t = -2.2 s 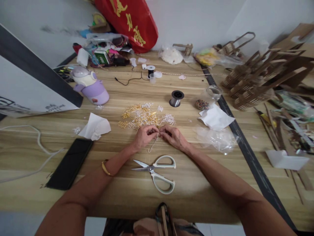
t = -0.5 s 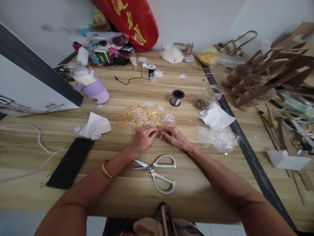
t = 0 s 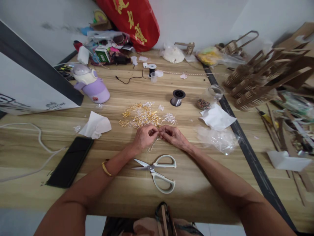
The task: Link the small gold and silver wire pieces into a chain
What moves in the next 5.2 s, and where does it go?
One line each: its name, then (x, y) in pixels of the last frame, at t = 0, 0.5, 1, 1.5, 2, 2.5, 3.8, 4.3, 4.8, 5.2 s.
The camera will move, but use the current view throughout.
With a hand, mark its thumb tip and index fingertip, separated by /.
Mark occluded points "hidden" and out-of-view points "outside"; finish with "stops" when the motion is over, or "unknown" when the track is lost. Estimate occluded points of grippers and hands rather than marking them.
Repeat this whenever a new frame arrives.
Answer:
left hand: (156, 133)/(157, 134) (160, 133)/(159, 133) (160, 131)/(158, 131) (159, 131)/(157, 131) (159, 132)/(159, 132) (161, 134)/(161, 133) stops

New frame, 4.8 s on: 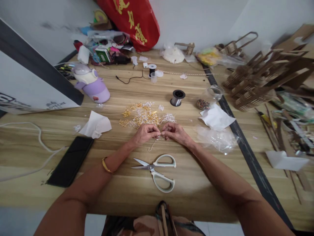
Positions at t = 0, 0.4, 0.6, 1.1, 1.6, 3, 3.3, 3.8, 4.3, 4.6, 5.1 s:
left hand: (162, 135)/(159, 135) (162, 135)/(159, 135) (162, 135)/(160, 135) (161, 135)/(160, 134) (161, 134)/(160, 133) (161, 134)/(160, 131) (162, 133)/(160, 133) (161, 132)/(160, 133) (161, 129)/(158, 131) (160, 128)/(157, 130) (159, 126)/(156, 128)

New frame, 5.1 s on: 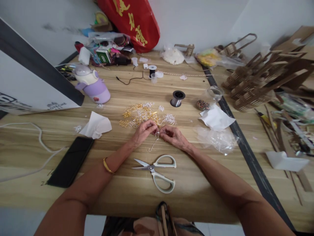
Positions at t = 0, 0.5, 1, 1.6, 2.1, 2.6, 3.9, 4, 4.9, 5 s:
right hand: (160, 135)/(161, 136) (161, 134)/(162, 135) (162, 132)/(163, 133) (163, 133)/(162, 134) (163, 133)/(161, 133) (163, 132)/(161, 132) (163, 131)/(161, 133) (163, 131)/(161, 132) (163, 133)/(161, 128) (163, 133)/(160, 129)

